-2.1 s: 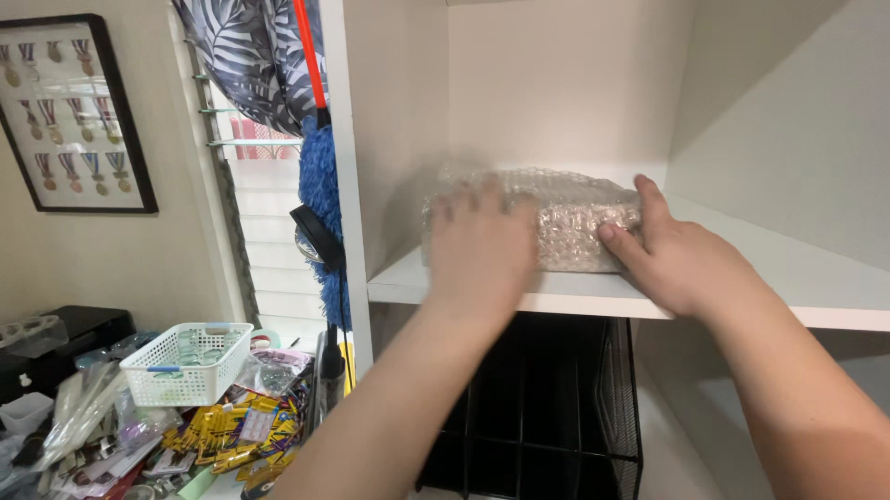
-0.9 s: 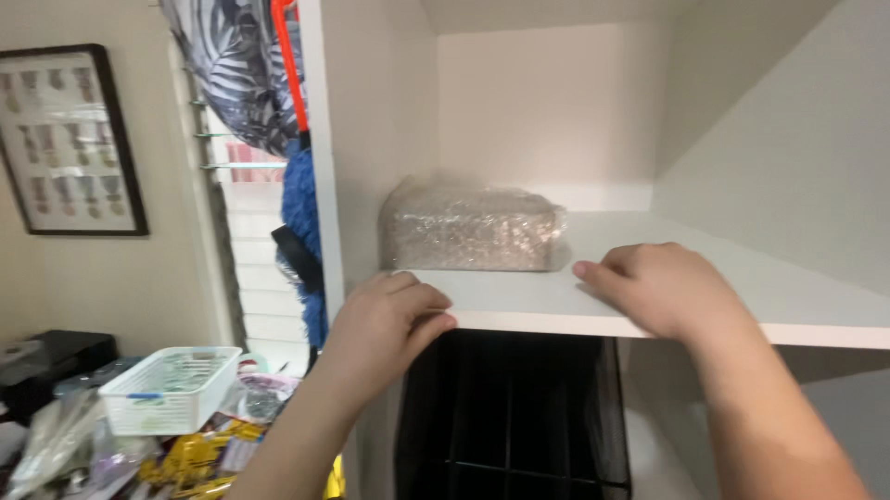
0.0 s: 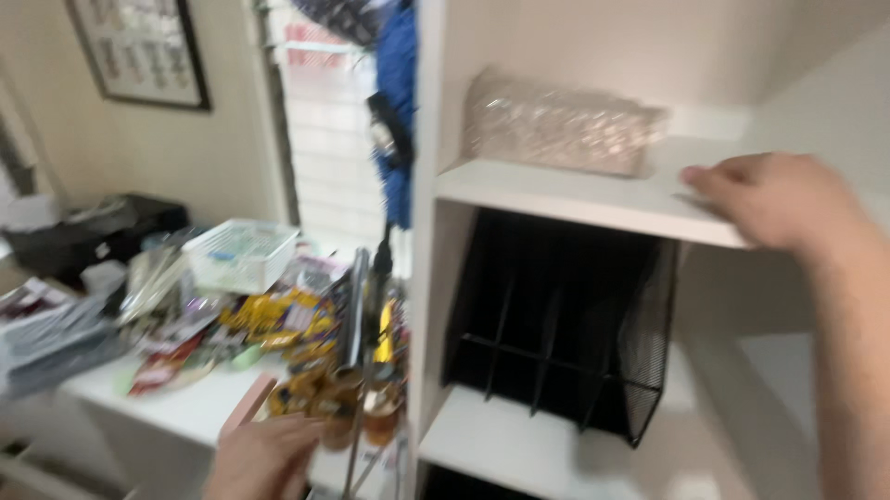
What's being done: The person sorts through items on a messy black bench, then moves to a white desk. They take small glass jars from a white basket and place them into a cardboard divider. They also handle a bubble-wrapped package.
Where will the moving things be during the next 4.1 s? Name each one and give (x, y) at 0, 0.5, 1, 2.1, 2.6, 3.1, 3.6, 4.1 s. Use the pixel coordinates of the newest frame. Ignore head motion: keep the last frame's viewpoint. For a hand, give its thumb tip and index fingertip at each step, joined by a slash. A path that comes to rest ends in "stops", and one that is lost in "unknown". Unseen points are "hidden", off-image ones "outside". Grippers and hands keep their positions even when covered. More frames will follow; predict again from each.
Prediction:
left hand: (321, 454)/(322, 440) outside outside outside outside outside outside outside
right hand: (699, 171)/(722, 193) outside outside outside outside unknown

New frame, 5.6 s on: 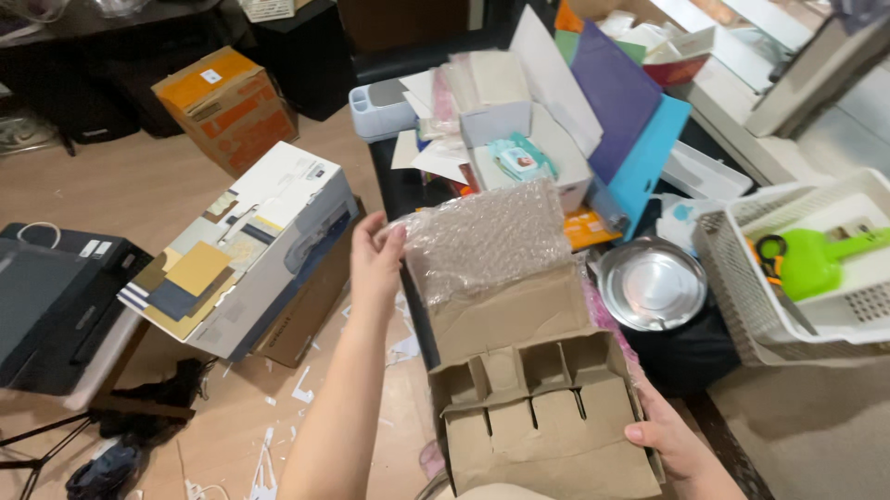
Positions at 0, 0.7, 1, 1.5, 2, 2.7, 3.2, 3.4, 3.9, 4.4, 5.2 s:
cardboard divider box with bubble wrap flaps: (535, 396) (369, 385) (346, 446) outside outside outside outside outside outside outside outside
left hand: (405, 238)/(389, 231) (276, 389)/(301, 377) outside outside outside outside outside outside outside outside outside
right hand: (629, 437)/(608, 359) (451, 340)/(437, 316) (438, 354)/(416, 320) outside outside outside outside outside outside outside outside

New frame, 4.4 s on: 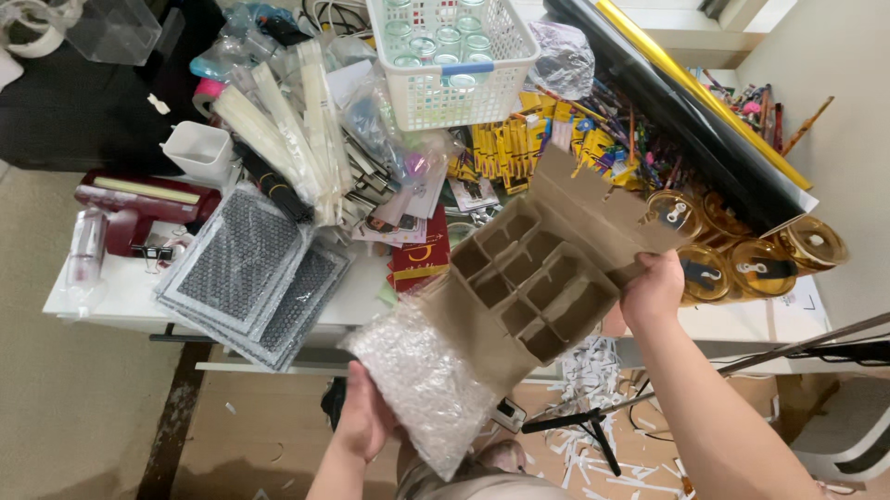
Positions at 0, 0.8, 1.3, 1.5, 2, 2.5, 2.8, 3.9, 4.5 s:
cardboard divider box with bubble wrap flaps: (531, 281) (542, 291) (539, 299) (546, 293) (543, 275) (541, 269) (548, 274) (557, 278) (562, 262)
left hand: (362, 374)/(400, 358) (528, 433)/(534, 466) (465, 317)/(474, 275) (495, 283)/(517, 243) (510, 202)/(498, 208) (488, 193)/(491, 153) (544, 231)/(551, 214) (554, 336)/(578, 294) (549, 216)/(551, 176)
right hand: (642, 269)/(653, 260) (575, 319)/(589, 287) (561, 337)/(552, 310) (582, 328)/(566, 312) (572, 311)/(567, 298) (605, 366)/(624, 358) (576, 336)/(613, 337) (598, 356)/(614, 340) (522, 315)/(542, 278)

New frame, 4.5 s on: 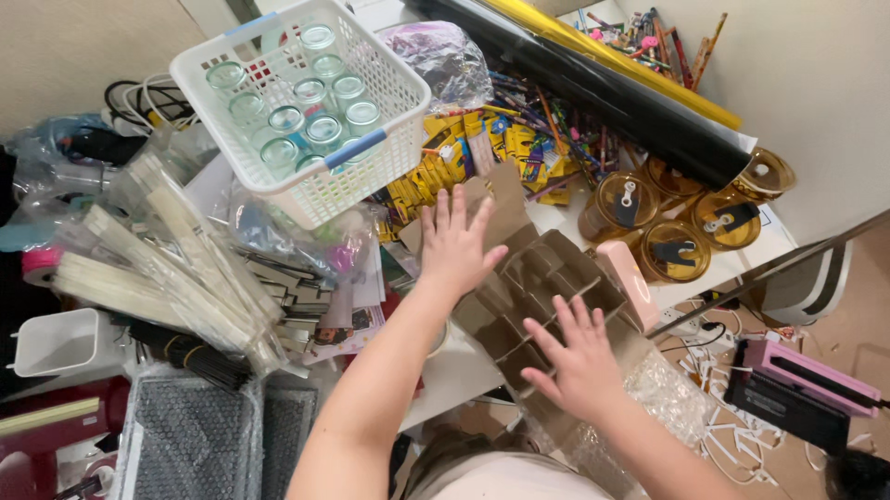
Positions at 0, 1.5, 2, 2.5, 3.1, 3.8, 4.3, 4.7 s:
cardboard divider box with bubble wrap flaps: (542, 303) (522, 320) (524, 307) (525, 313) (504, 330) (507, 312) (504, 304) (487, 312)
small glass jar: (227, 79) (227, 79) (227, 79) (227, 79) (227, 79) hidden hidden (215, 49)
left hand: (508, 255)/(490, 208) (536, 348)/(539, 301) (560, 387)/(563, 334) (556, 380)/(555, 321) (500, 371)/(494, 321) (287, 86)/(284, 62) (263, 98)/(257, 77) (249, 61)/(217, 51)
right hand: (526, 377)/(530, 328) (618, 347)/(627, 319) (627, 329)/(625, 302) (598, 352)/(605, 326) (569, 381)/(570, 372) (592, 387)/(592, 380) (589, 378)/(589, 373) (571, 365)/(570, 361)

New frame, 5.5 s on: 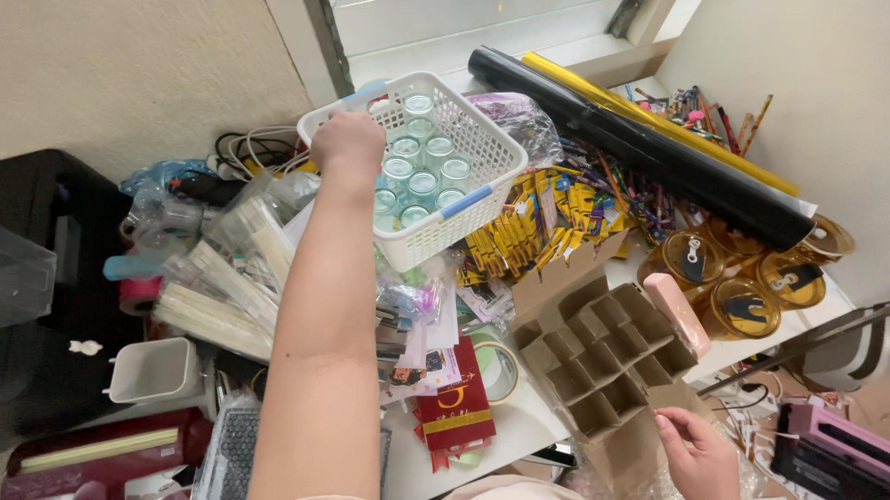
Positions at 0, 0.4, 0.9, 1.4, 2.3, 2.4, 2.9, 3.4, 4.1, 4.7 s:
small glass jar: hidden hidden (373, 122) (605, 323) (591, 374) (591, 374) (600, 357) (558, 357) (553, 353) (549, 349)
small glass jar: hidden hidden (309, 133) (550, 313) (558, 373) (559, 374) (553, 359) (492, 352) (590, 343) (602, 322)
left hand: (359, 138)/(362, 137) (351, 131)/(353, 132) (317, 115)/(325, 127) (533, 296)/(544, 291) (561, 396)/(574, 356) (560, 404)/(571, 355) (556, 389)/(555, 338) (498, 339)/(495, 349) (595, 376)/(577, 349) (584, 406)/(593, 373)
right hand: (663, 427)/(661, 423) (660, 423)/(657, 419) (599, 340)/(589, 324) (611, 342)/(613, 295) (593, 373)/(592, 356) (594, 374)/(596, 355) (618, 356)/(618, 335) (554, 381)/(552, 340) (615, 362)/(591, 341) (610, 341)/(627, 323)

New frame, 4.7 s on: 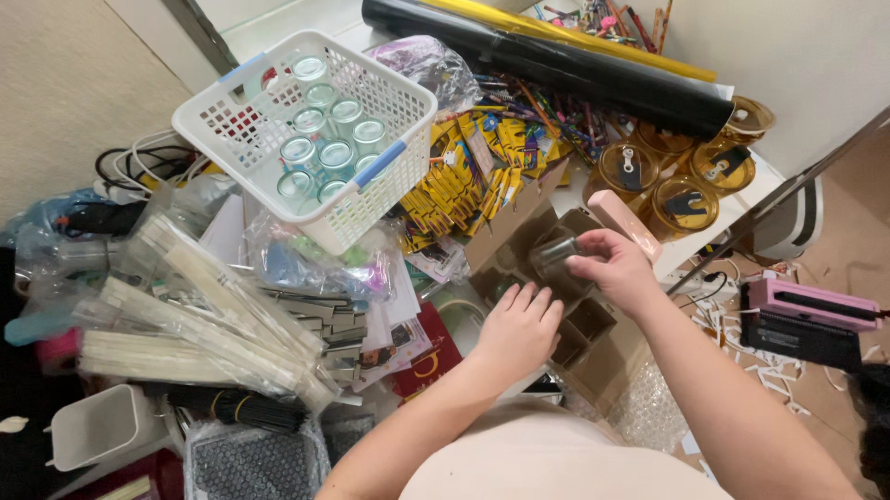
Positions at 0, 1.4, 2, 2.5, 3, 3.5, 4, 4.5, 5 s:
small glass jar: (556, 254) hidden hidden (532, 273) stops
small glass jar: (335, 156) (335, 156) (335, 156) (331, 139) (326, 120) (617, 272) (568, 247) (560, 248) (555, 249)
left hand: (556, 340)/(557, 306) (539, 279)/(539, 274) (582, 312)/(584, 269) (336, 170)/(341, 170) (331, 142)/(319, 112) (599, 309)/(618, 251) (508, 281)/(492, 223) (503, 281)/(483, 229) (506, 258)/(492, 211)
right hand: (568, 271)/(580, 249) (577, 304)/(580, 300) (579, 302)/(588, 281) (593, 290)/(592, 271) (639, 278)/(633, 266) (679, 275)/(626, 247) (573, 276)/(577, 229) (561, 279)/(555, 251) (584, 270)/(581, 237)

